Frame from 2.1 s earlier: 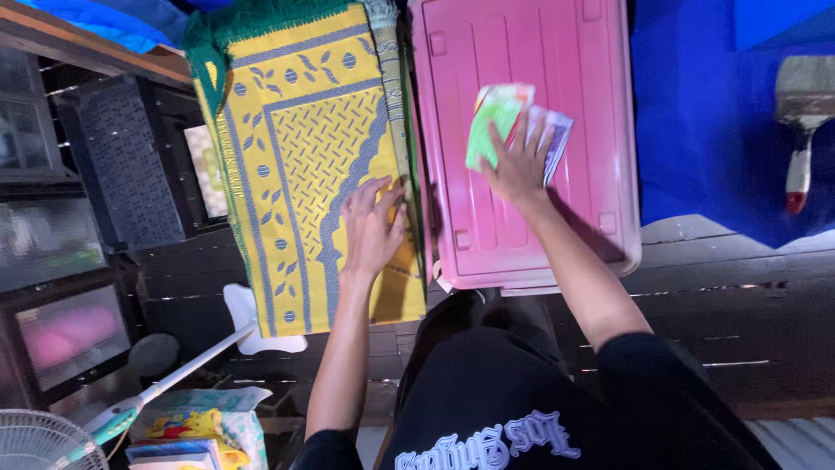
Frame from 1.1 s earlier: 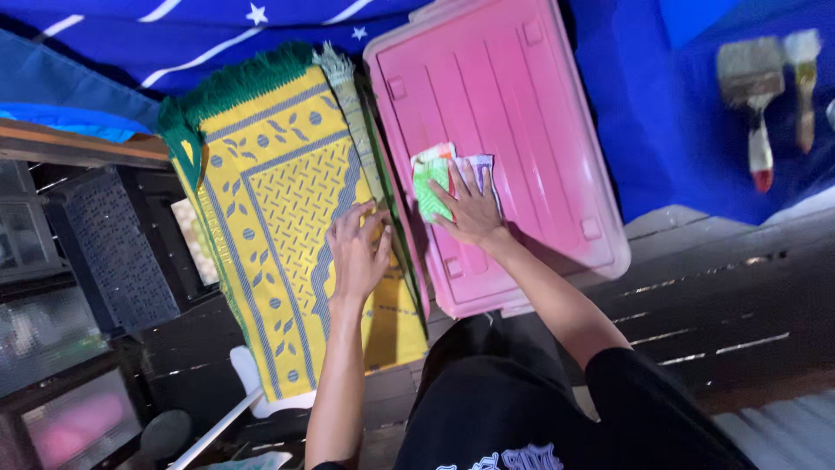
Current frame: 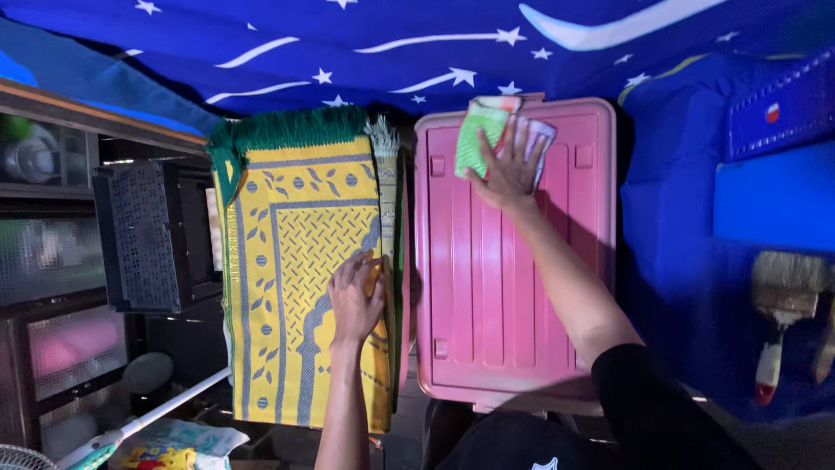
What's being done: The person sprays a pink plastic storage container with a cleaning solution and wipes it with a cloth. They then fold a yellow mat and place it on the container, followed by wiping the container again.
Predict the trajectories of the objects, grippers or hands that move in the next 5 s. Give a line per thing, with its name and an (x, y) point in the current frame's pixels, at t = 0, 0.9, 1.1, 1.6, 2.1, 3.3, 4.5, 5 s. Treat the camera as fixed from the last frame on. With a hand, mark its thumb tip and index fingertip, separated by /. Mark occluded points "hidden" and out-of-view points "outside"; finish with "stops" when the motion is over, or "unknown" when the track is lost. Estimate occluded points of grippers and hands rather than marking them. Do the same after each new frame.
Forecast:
green and purple patterned cloth: (501, 138) (485, 337) (540, 345) (576, 252) (554, 198) (446, 338) (516, 156) (470, 167)
left hand: (380, 278)/(377, 260) (344, 337)/(345, 321) (345, 338)/(347, 320) (352, 327)/(354, 312) (357, 325)/(356, 309) (342, 352)/(341, 335) (359, 313)/(353, 294) (360, 317)/(353, 298)
right hand: (463, 170)/(480, 128) (466, 357)/(473, 326) (505, 362)/(526, 334) (538, 269)/(570, 241) (525, 213)/(550, 179) (426, 364)/(428, 334) (481, 182)/(501, 144) (455, 199)/(457, 166)

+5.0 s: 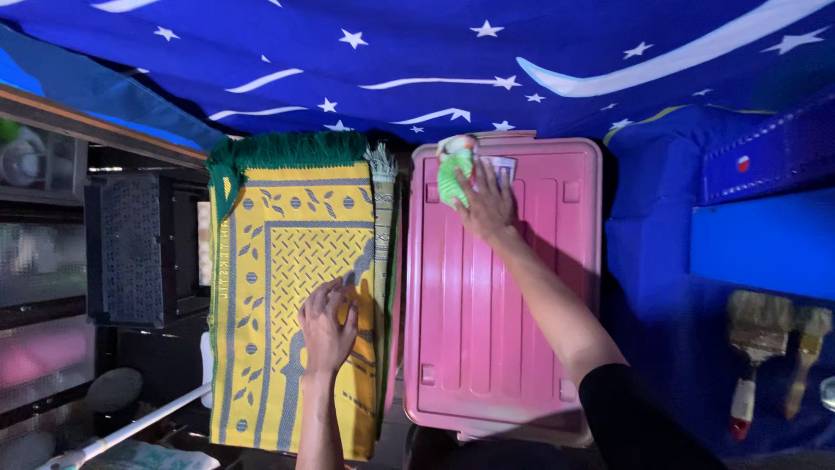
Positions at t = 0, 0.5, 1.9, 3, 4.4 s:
green and purple patterned cloth: (470, 170) (542, 190) (448, 309) (437, 385) outside
left hand: (354, 306)/(348, 286) (345, 323)/(340, 306) (325, 332)/(327, 314) (321, 328)/(324, 312) (561, 441)/(570, 412)
right hand: (453, 199)/(457, 167) (522, 218)/(535, 182) (431, 326)/(440, 294) (430, 400)/(432, 371) outside/(628, 447)

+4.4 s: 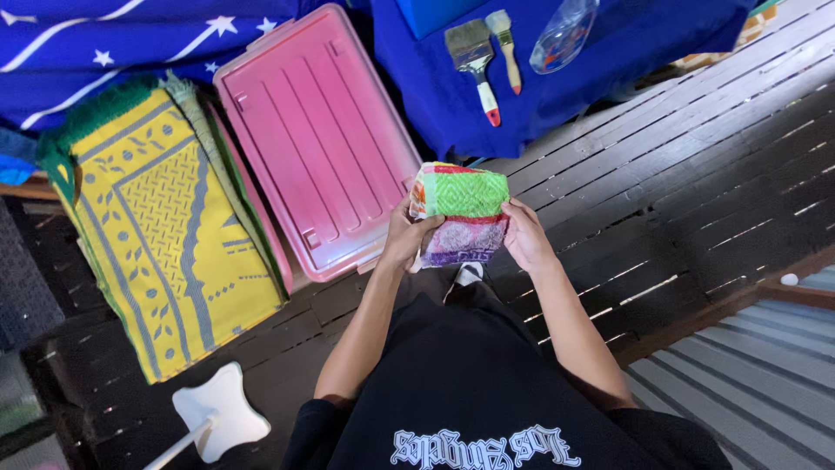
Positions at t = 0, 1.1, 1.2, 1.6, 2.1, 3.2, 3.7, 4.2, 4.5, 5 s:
green and purple patterned cloth: (461, 214) (502, 99) (495, 101) (481, 97) (481, 97) (481, 97) (481, 97) hidden hidden hidden
folded yellow fringed mat stack: (163, 225) (163, 225) (163, 225) (163, 225) (163, 225) (163, 225) (187, 253) (179, 251) (175, 240) (183, 237)
left hand: (442, 219)/(437, 195) (473, 127)/(459, 106) (461, 135)/(439, 111) (407, 184)/(399, 169) (371, 278)/(354, 271) (267, 354)/(246, 348) (212, 324)/(170, 327) (203, 303)/(183, 284) (194, 290)/(166, 284) (199, 278)/(188, 268)
right hand: (505, 203)/(491, 194) (529, 101)/(548, 65) (517, 109)/(526, 73) (452, 145)/(441, 132) (399, 220)/(388, 215) (302, 246)/(287, 216) (281, 223)/(281, 190) (273, 223)/(285, 191) (279, 217)/(290, 191) (282, 217)/(288, 203)

